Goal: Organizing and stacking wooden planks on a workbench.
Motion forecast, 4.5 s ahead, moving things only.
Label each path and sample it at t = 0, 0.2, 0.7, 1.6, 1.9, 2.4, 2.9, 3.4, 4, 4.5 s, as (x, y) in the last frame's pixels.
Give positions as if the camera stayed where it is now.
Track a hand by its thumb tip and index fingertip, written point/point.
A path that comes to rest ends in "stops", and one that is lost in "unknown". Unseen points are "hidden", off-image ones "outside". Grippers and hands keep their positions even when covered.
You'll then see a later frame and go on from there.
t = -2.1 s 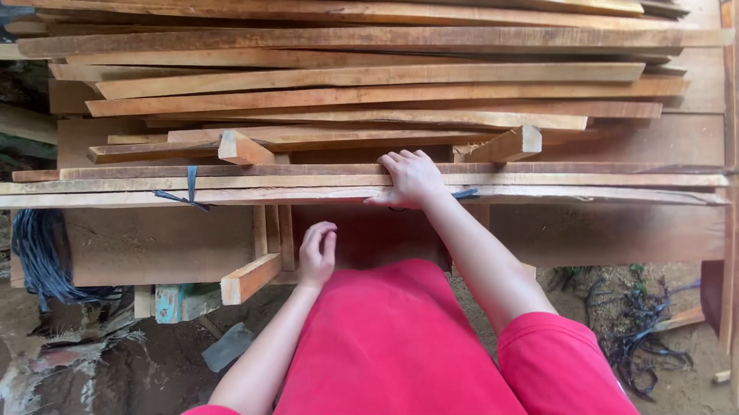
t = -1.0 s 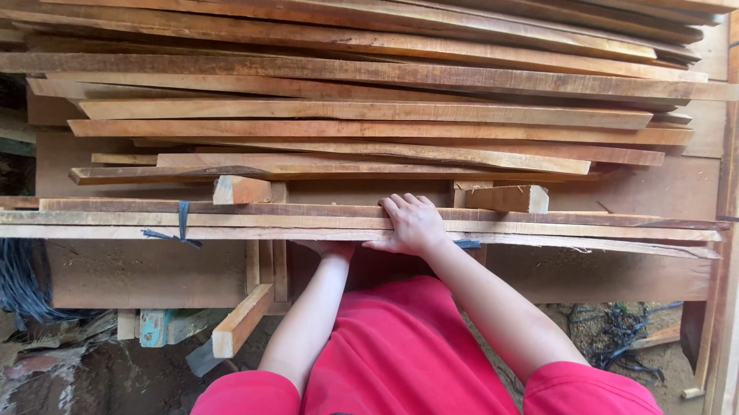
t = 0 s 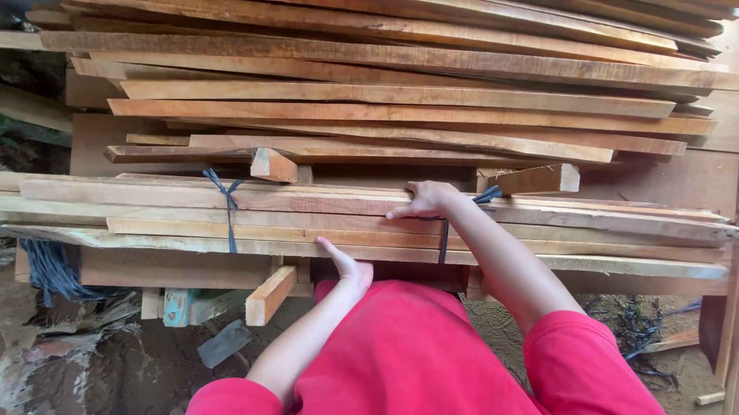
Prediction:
tied bundle of wooden planks: (358, 221) (361, 223) (370, 246) outside outside outside outside outside outside outside
left hand: (315, 236)/(333, 236) (315, 235)/(333, 239) (299, 235)/(335, 213) (716, 282)/(683, 263) outside outside/(714, 222) outside outside outside/(723, 104) outside
right hand: (387, 219)/(407, 196) (388, 215)/(408, 195) (414, 226)/(448, 180) outside outside outside outside outside outside outside

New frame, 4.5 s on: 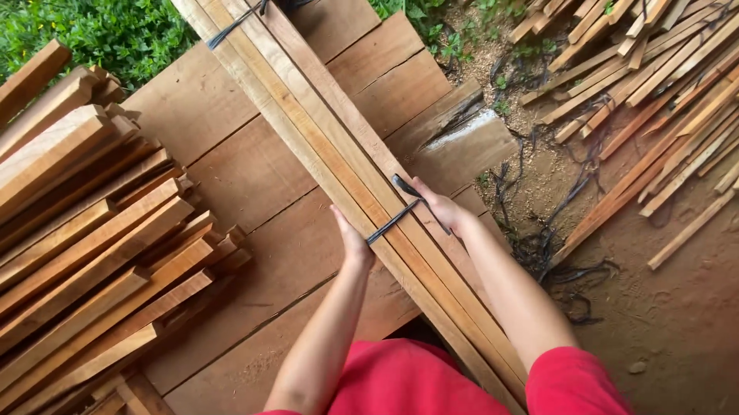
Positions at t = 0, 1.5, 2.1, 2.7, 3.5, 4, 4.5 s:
tied bundle of wooden planks: (358, 173) (348, 163) (351, 154) (341, 226) (310, 323) stops
left hand: (314, 194)/(336, 183) (323, 192)/(348, 191) (321, 171)/(345, 172) (336, 259)/(316, 241) outside outside outside
right hand: (413, 178)/(409, 188) (409, 155)/(395, 169) (378, 138)/(392, 159) (365, 238)/(373, 209) outside outside outside

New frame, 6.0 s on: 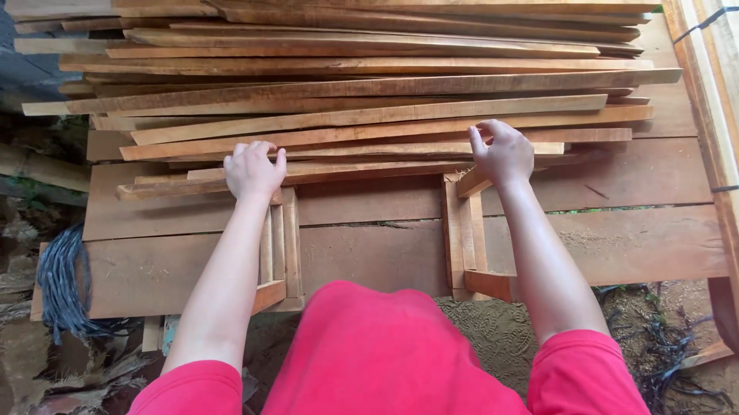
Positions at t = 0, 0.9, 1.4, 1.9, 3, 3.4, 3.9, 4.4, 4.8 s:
short pale wooden plank: (372, 115) (374, 125) (371, 124) (359, 194) (361, 220) (363, 252) (363, 264) stops
left hand: (281, 152)/(273, 152) (329, 134)/(312, 106) (308, 136)/(305, 114) (315, 205)/(310, 191) (344, 232)/(328, 214) (345, 260)/(332, 244) (337, 272)/(333, 257) (338, 271)/(336, 256) (347, 275)/(338, 263)
right hand: (470, 133)/(479, 126) (409, 133)/(418, 93) (423, 132)/(434, 108) (403, 204)/(415, 191) (380, 219)/(389, 214) (384, 253)/(391, 247) (386, 267)/(392, 257) (393, 272)/(395, 254) (390, 273)/(402, 258)

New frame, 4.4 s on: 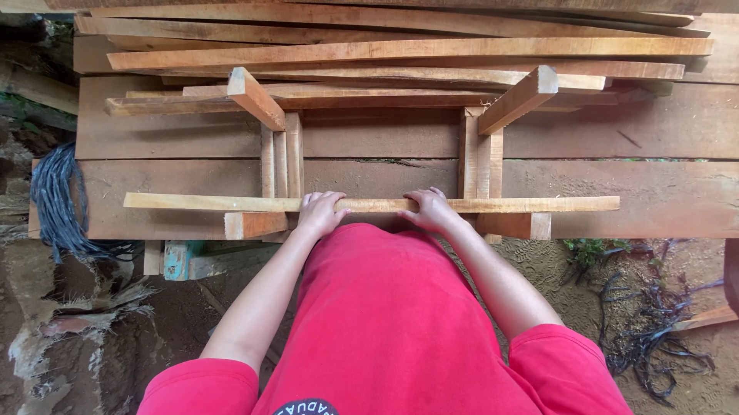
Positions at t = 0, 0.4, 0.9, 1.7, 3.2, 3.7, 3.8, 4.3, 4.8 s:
short pale wooden plank: (372, 205) (376, 200) (373, 198) (377, 221) stops
orange wooden plank: (406, 48) (406, 48) (406, 48) (406, 48) (393, 145) (416, 170) (411, 171) (394, 174) (394, 203)
left hand: (345, 211)/(344, 197) (355, 214)/(346, 202) (352, 214)/(348, 200) (354, 181)/(350, 182) (311, 163)/(314, 138) (326, 183)/(327, 167) (326, 185)/(327, 170) (353, 182)/(348, 162) (351, 205)/(352, 196)
right hand: (401, 215)/(405, 198) (399, 216)/(412, 202) (398, 212)/(407, 201) (399, 178)/(403, 172) (451, 158)/(455, 136) (421, 183)/(421, 167) (416, 184)/(416, 169) (396, 172)/(399, 164) (395, 205)/(394, 198)

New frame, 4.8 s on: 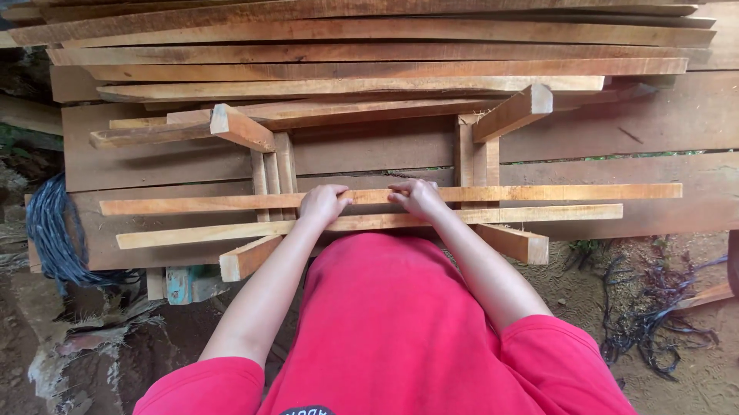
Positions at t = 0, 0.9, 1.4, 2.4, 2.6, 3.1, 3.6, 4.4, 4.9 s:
left hand: (346, 201)/(347, 191) (357, 227)/(359, 223) (358, 226)/(359, 222) (355, 227)/(353, 200) (358, 230)/(359, 225) (358, 227)/(360, 223) (357, 227)/(359, 223) (362, 209)/(356, 199) (341, 91)/(331, 63)
right hand: (392, 198)/(390, 190) (387, 199)/(392, 185) (386, 195)/(388, 190) (379, 208)/(389, 202) (386, 200)/(392, 186) (379, 204)/(385, 197) (374, 213)/(393, 203) (377, 189)/(386, 190) (403, 78)/(415, 55)

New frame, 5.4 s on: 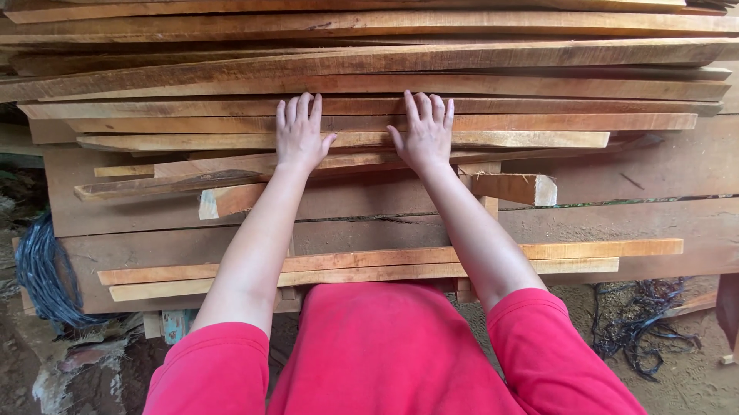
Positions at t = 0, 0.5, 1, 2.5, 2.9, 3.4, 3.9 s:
long tan wooden plank: (369, 106) (369, 99) (364, 111) (394, 205) (378, 206) (380, 214) (387, 225)
left hand: (333, 137)/(317, 97) (326, 129)/(320, 101) (322, 124)/(316, 106) (332, 209)/(331, 202) (335, 211)/(332, 204) (361, 267)/(363, 258) (359, 279)/(365, 259)
right hand: (392, 127)/(409, 92) (392, 129)/(407, 96) (399, 123)/(408, 105) (397, 211)/(396, 192) (395, 214)/(397, 201) (385, 219)/(390, 202) (378, 226)/(379, 215)

